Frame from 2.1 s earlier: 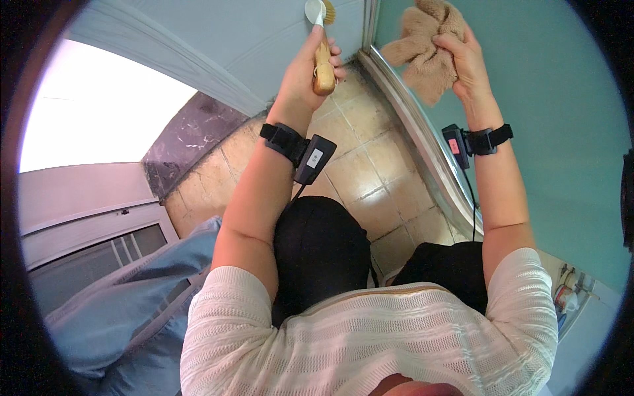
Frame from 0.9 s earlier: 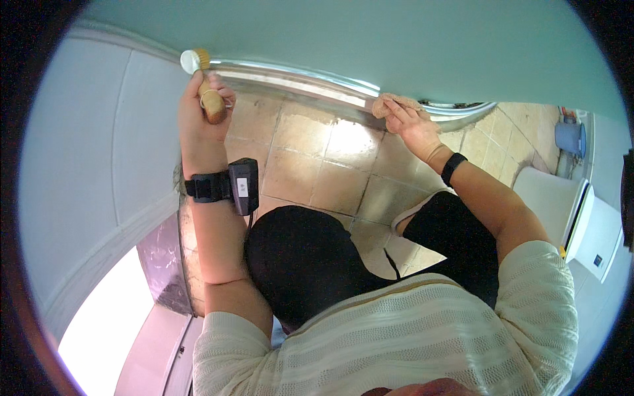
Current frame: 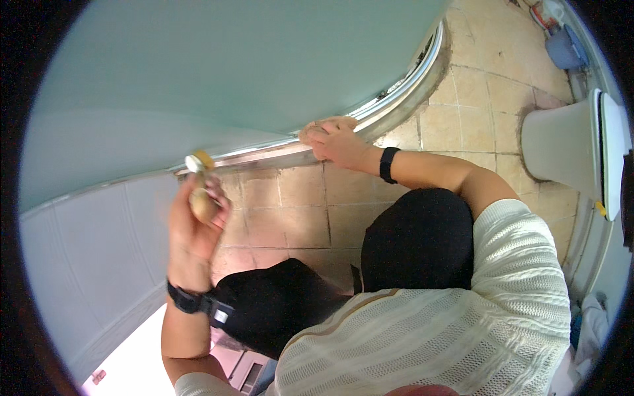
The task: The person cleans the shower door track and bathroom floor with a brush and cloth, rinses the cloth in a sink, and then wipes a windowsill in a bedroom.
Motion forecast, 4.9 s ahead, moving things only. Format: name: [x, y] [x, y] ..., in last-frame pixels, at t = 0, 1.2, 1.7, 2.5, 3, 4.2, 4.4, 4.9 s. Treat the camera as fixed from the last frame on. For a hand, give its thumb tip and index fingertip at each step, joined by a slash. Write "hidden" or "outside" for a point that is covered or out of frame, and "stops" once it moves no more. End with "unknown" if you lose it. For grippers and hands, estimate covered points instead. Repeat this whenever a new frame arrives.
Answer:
wooden-handled scrub brush: [201, 186] [326, 178] [321, 183] [326, 176] [309, 181] [174, 247] [135, 381] hidden
tan cleaning cloth: [325, 128] [418, 77] [441, 58] [388, 128] [387, 143] [366, 160] [361, 158] [370, 155]
left hand: [197, 176]/[211, 176] [329, 192]/[333, 190] [324, 197]/[327, 196] [329, 192]/[335, 189] [316, 197]/[322, 191] [151, 257]/[156, 237] [129, 382]/[122, 369] outside/[118, 381]
right hand: [327, 146]/[308, 140] [417, 78]/[411, 74] [435, 37]/[430, 35] [392, 107]/[388, 108] [400, 140]/[379, 132] [367, 134]/[360, 138] [360, 135]/[356, 137] [365, 132]/[362, 134]

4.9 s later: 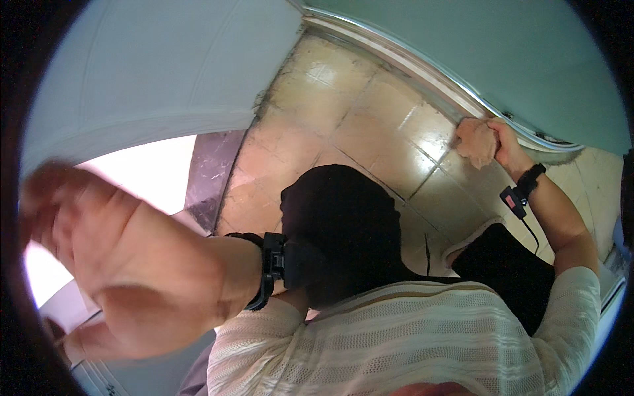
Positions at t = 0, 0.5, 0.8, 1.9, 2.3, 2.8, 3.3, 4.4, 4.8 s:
tan cleaning cloth: [475, 142] [421, 100] [405, 79] [334, 27] [385, 63] [472, 132] [359, 49] outside [284, 11]
right hand: [487, 121]/[482, 120] [435, 81]/[429, 79] [417, 64]/[415, 57] [336, 31]/[333, 23] [401, 81]/[383, 56] [467, 120]/[464, 108] [391, 41]/[367, 32] outside [255, 11]/[276, 5]

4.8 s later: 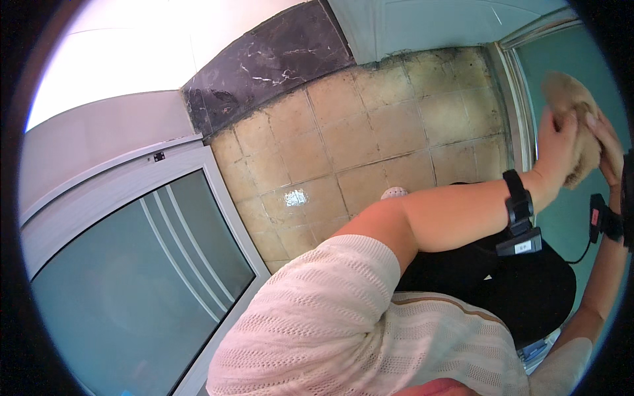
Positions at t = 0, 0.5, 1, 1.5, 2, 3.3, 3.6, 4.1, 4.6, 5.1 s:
tan cleaning cloth: [578, 124] [527, 60] [442, 104] [465, 103] [465, 47] [490, 84] [477, 63] [439, 67] [438, 63] [458, 75]
left hand: [569, 112]/[566, 108] [510, 57]/[506, 63] [412, 91]/[430, 90] [438, 91]/[451, 92] [433, 63]/[452, 60] [401, 54]/[422, 44] [399, 53]/[417, 45] [415, 44]/[435, 38] [385, 50]/[407, 38] [364, 51]/[390, 37]
right hand: [582, 113]/[568, 95] [532, 40]/[517, 35] [445, 113]/[412, 65] [469, 85]/[456, 76] [482, 34]/[479, 31] [489, 74]/[489, 67] [481, 62]/[484, 58] [444, 72]/[442, 57] [442, 67]/[442, 58] [456, 64]/[459, 61]

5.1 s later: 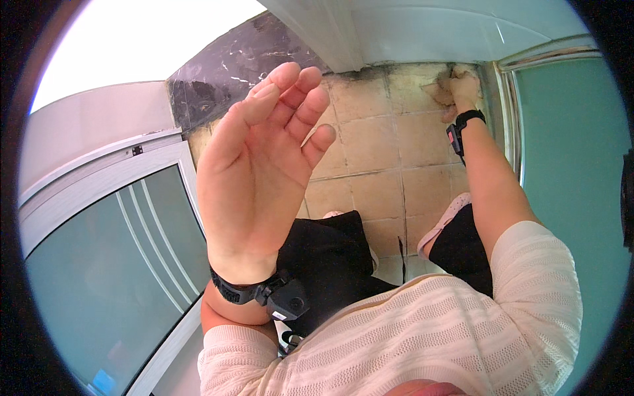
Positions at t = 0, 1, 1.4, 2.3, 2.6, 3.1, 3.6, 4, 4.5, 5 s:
tan cleaning cloth: [442, 89] [380, 84] [350, 101] [354, 91] [346, 97] [334, 125] [408, 93] [378, 133] [362, 168] [393, 135]
left hand: [255, 95]/[293, 68] [215, 116]/[249, 84] [196, 129]/[225, 93] [196, 130]/[230, 91] [212, 115]/[243, 83] [215, 109]/[243, 81] [227, 114]/[259, 88] [239, 115]/[272, 90] [245, 125]/[278, 101] [252, 107]/[290, 84]
right hand: [441, 78]/[446, 75] [385, 89]/[377, 76] [359, 106]/[351, 101] [364, 91]/[353, 75] [357, 96]/[345, 92] [341, 124]/[331, 124] [416, 111]/[408, 92] [379, 131]/[368, 120] [370, 166]/[359, 161] [405, 137]/[394, 125]

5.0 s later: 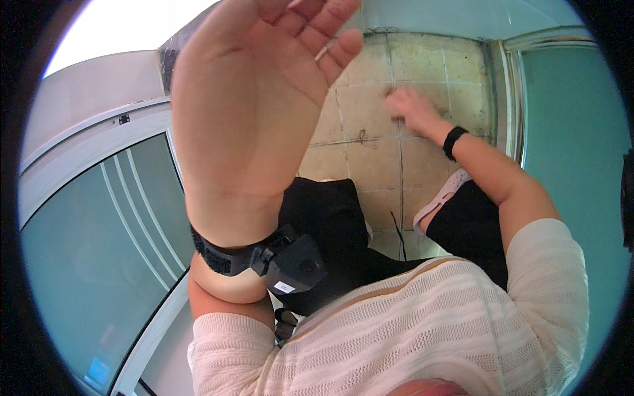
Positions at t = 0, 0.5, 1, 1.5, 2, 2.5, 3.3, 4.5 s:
tan cleaning cloth: [394, 104] [389, 77] [403, 86] [443, 63] [420, 74] [443, 82] [456, 111] [356, 132]
left hand: [254, 32]/[299, 11] outside outside outside outside outside [480, 32]/[498, 42] outside
right hand: [406, 108]/[396, 95] [402, 85]/[397, 72] [406, 86]/[400, 73] [440, 65]/[444, 52] [423, 72]/[425, 62] [451, 88]/[446, 67] [463, 110]/[462, 98] [361, 139]/[357, 135]

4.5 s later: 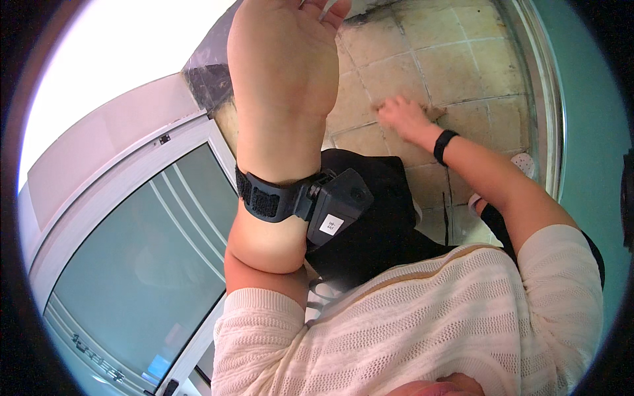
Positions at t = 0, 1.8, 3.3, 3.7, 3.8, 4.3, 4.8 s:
tan cleaning cloth: [388, 111] [500, 70] [483, 94] [499, 100] [465, 108] [431, 109] [499, 93]
right hand: [394, 117]/[390, 114] [505, 75]/[505, 62] [488, 110]/[489, 90] [500, 118]/[503, 96] [481, 119]/[478, 97] [437, 125]/[433, 105] [496, 94]/[494, 80]

